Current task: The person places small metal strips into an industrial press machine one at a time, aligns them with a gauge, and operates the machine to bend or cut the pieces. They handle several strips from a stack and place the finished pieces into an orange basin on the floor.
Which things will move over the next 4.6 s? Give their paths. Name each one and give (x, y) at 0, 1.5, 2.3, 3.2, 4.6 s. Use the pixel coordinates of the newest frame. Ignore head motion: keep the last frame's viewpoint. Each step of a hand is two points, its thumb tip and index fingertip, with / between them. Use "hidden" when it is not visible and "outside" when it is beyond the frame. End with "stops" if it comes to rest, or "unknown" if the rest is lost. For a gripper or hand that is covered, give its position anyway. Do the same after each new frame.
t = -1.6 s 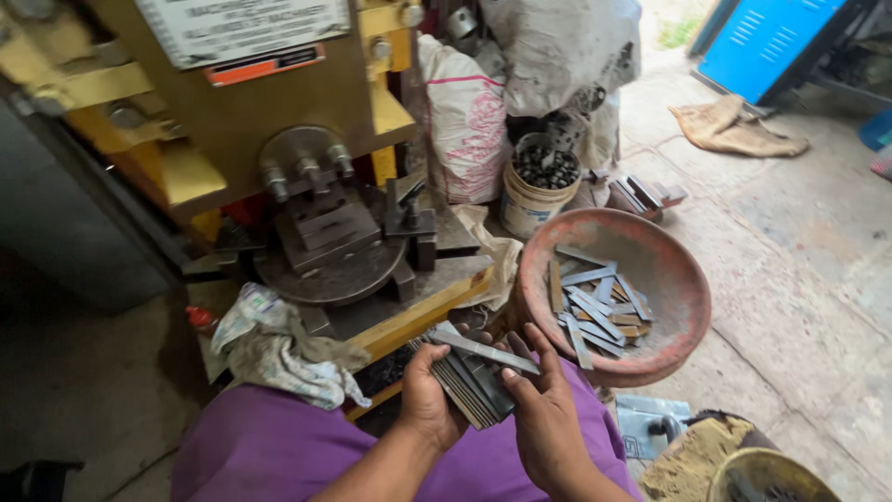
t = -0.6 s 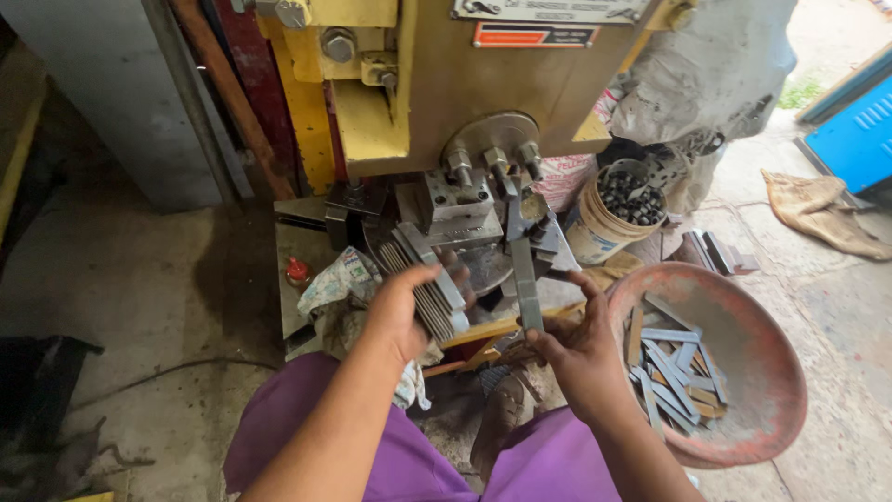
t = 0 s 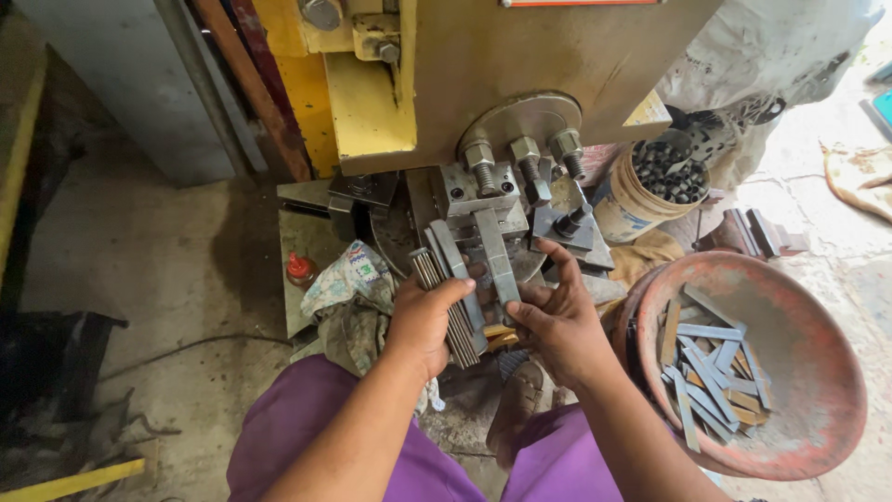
stack of metal strips: (449, 301) (448, 295) (457, 295) (501, 357) (447, 298)
flat gray metal strip: (496, 259) (487, 241) (493, 246) (548, 303) (484, 241)
left hand: (466, 283)/(467, 264) (466, 276)/(463, 255) (476, 271)/(472, 259) (534, 352)/(540, 352) (464, 265)/(462, 262)
right hand: (511, 305)/(537, 241) (494, 246)/(526, 218) (511, 241)/(537, 223) (561, 228)/(575, 207) (498, 245)/(527, 234)

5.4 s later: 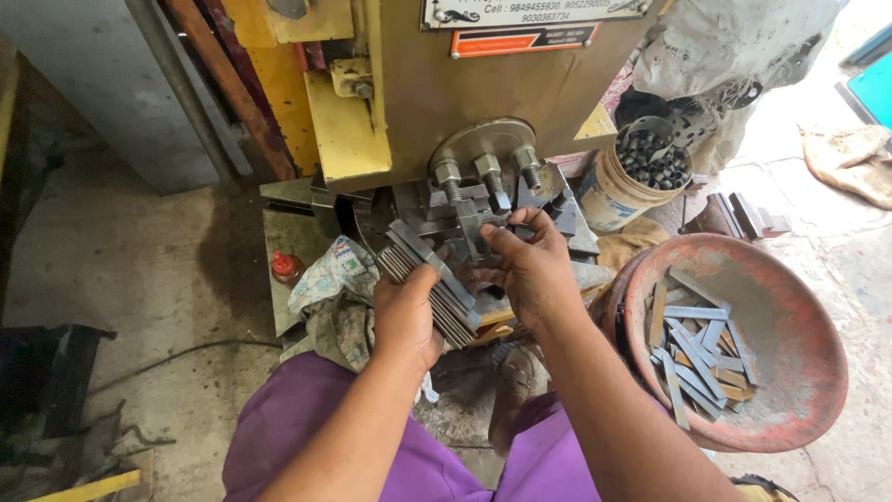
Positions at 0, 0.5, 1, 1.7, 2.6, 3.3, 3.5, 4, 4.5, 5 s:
stack of metal strips: (429, 286) (432, 287) (441, 295) (448, 308) (448, 302) (444, 300) (445, 300) (445, 296) (450, 297) (467, 334)
flat gray metal strip: hidden hidden (453, 271) (461, 273) (470, 241) (466, 236) (467, 236) (470, 235) (466, 244) (522, 292)
left hand: (435, 266)/(435, 246) (448, 268)/(437, 244) (456, 272)/(450, 259) (463, 288)/(460, 252) (464, 285)/(465, 258) (457, 284)/(455, 244) (458, 283)/(455, 244) (465, 269)/(458, 252) (475, 283)/(478, 281) (492, 324)/(493, 311)
right hand: (494, 228)/(516, 218) (491, 263)/(515, 242) outside (491, 321)/(512, 286) (491, 253)/(523, 253) (479, 240)/(511, 236) (480, 239)/(512, 236) (491, 230)/(519, 231) (504, 219)/(519, 214) (557, 235)/(575, 219)

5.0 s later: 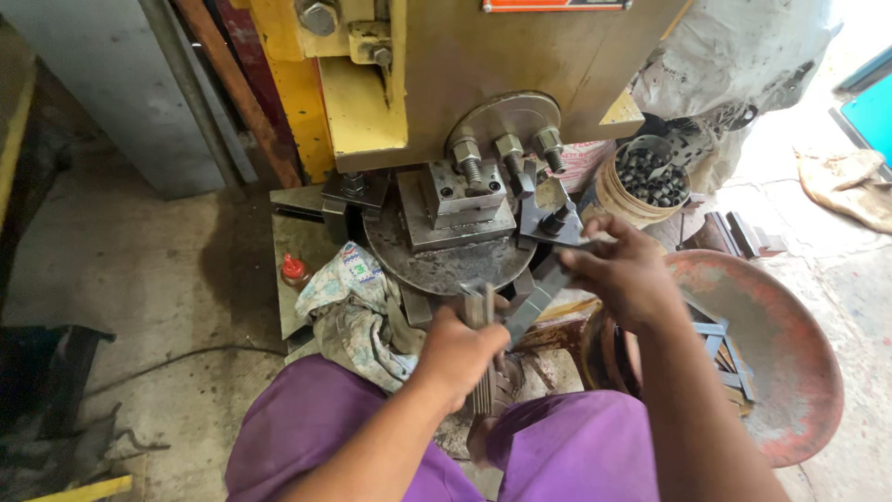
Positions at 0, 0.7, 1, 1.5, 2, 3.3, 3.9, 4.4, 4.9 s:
stack of metal strips: (481, 342) (450, 306) (452, 309) (451, 308) (457, 305) (473, 327) (458, 312) stops
flat gray metal strip: (535, 303) (490, 250) (476, 241) (475, 239) (482, 237) hidden hidden hidden hidden
flat gray metal strip: hidden hidden hidden hidden hidden (495, 310) (483, 268) (479, 254) (481, 245)
left hand: (505, 332)/(506, 320) (460, 272)/(452, 262) (469, 283)/(466, 255) (471, 281)/(473, 259) (469, 277)/(470, 257) (476, 311)/(478, 273) (463, 292)/(463, 270) (470, 294)/(467, 273) (471, 295)/(471, 258)
right hand: (571, 248)/(589, 232) (513, 272)/(540, 276) (485, 246)/(514, 247) (486, 246)/(513, 247) (497, 243)/(521, 243) (575, 384)/(587, 353) (522, 293)/(544, 284) (497, 263)/(530, 268) (492, 245)/(524, 247)

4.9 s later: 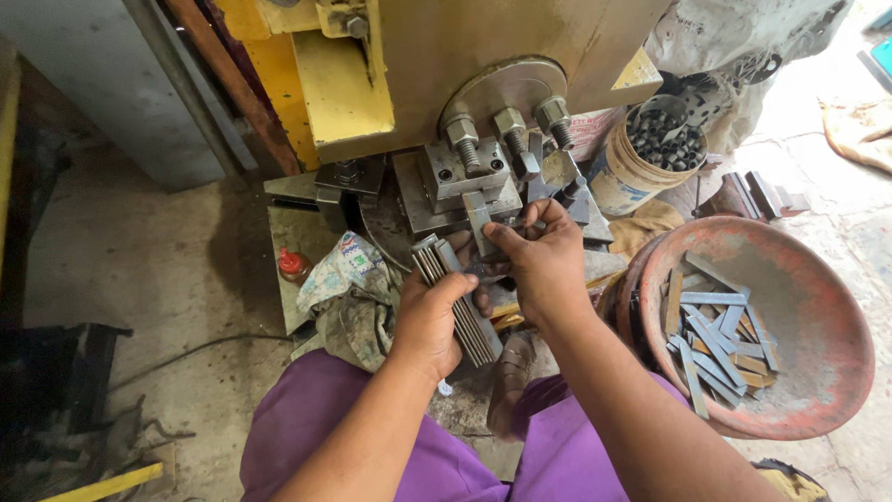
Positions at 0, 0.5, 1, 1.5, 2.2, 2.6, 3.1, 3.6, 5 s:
stack of metal strips: (457, 300) (458, 301) (459, 298) (468, 283) (452, 305) (438, 290) (453, 300) (454, 299) (463, 307)
flat gray metal strip: (479, 224) (481, 226) (485, 226) (479, 218) (523, 269) (499, 235) (474, 222) (475, 224) hidden
left hand: (471, 278)/(470, 238) (472, 279)/(471, 239) (481, 262)/(476, 250) (493, 246)/(491, 249) (473, 278)/(472, 275) (435, 240)/(439, 240) (470, 268)/(469, 238) (469, 269)/(465, 239) (471, 287)/(471, 245)
right hand: (492, 223)/(526, 223) (491, 224)/(526, 223) (508, 217)/(535, 226) (512, 220)/(530, 226) (575, 242)/(592, 211) (533, 257)/(560, 254) (490, 225)/(518, 227) (490, 228)/(520, 228) (845, 487)/(891, 488)

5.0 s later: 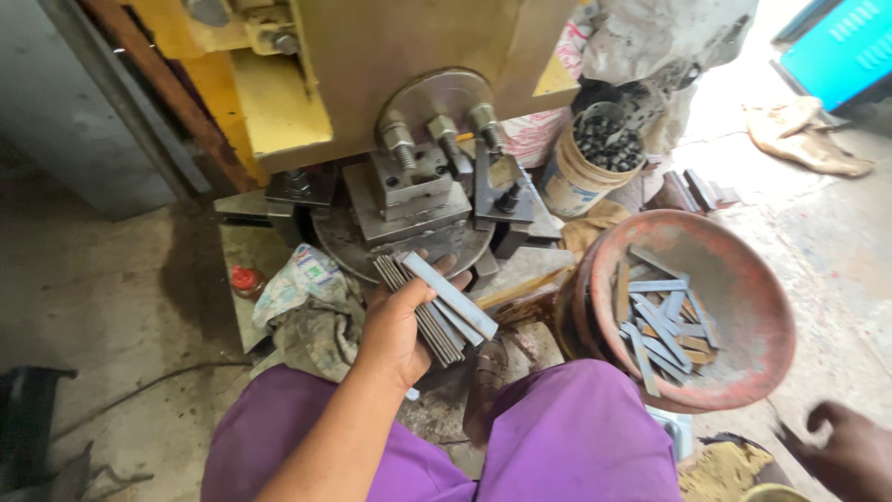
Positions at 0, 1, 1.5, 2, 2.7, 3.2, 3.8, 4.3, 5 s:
stack of metal strips: (425, 310) (420, 306) (414, 305) (413, 307) (424, 294) (442, 316) (389, 289) (426, 305) (411, 298)
flat gray metal strip: (449, 294) (448, 251) (436, 240) (433, 231) (438, 228) (453, 262) (438, 274) (442, 244) (429, 229)
left hand: (431, 289)/(429, 251) (434, 277)/(427, 255) (429, 281)/(427, 253) (430, 281)/(426, 246) (446, 253)/(445, 258) (474, 308)/(474, 313) (388, 243)/(384, 242) (441, 274)/(431, 249) (421, 273)/(414, 236)
right hand: (786, 447)/(823, 443) (490, 282)/(508, 266) (455, 253)/(486, 253) (447, 232)/(477, 234) (483, 221)/(492, 233) (482, 217)/(496, 219) (475, 293)/(490, 263) (466, 265)/(493, 259) (438, 222)/(467, 217)

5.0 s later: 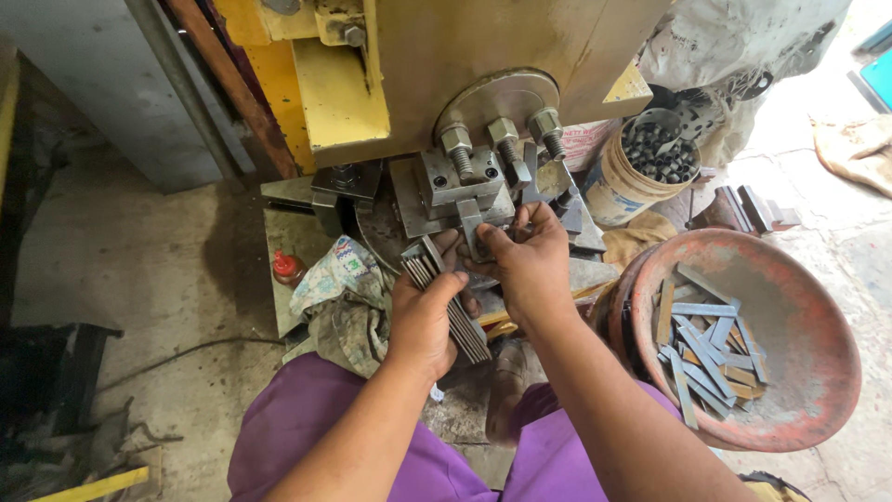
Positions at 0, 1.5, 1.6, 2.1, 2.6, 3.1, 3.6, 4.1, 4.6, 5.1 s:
stack of metal strips: (447, 300) (452, 310) (458, 313) (464, 327) (462, 314) (457, 312) (457, 311) (457, 311) (460, 300) (465, 337)
flat gray metal strip: hidden (469, 289) (476, 291) (482, 297) (489, 261) (478, 237) (477, 237) (481, 238) (474, 236) (523, 281)
left hand: (460, 275)/(455, 236) (459, 290)/(458, 247) (465, 294)/(467, 248) (467, 304)/(474, 259) (473, 296)/(479, 253) (463, 294)/(468, 253) (467, 296)/(473, 247) (468, 288)/(470, 244) (488, 262)/(482, 268) (498, 308)/(492, 305)
right hand: (483, 224)/(514, 222) (783, 484)/(821, 467) outside/(852, 499) (523, 359)/(536, 327) (513, 292)/(540, 281) (488, 238)/(524, 236) (487, 238)/(521, 236) (499, 235)/(528, 239) (519, 234)/(535, 235) (565, 229)/(583, 221)

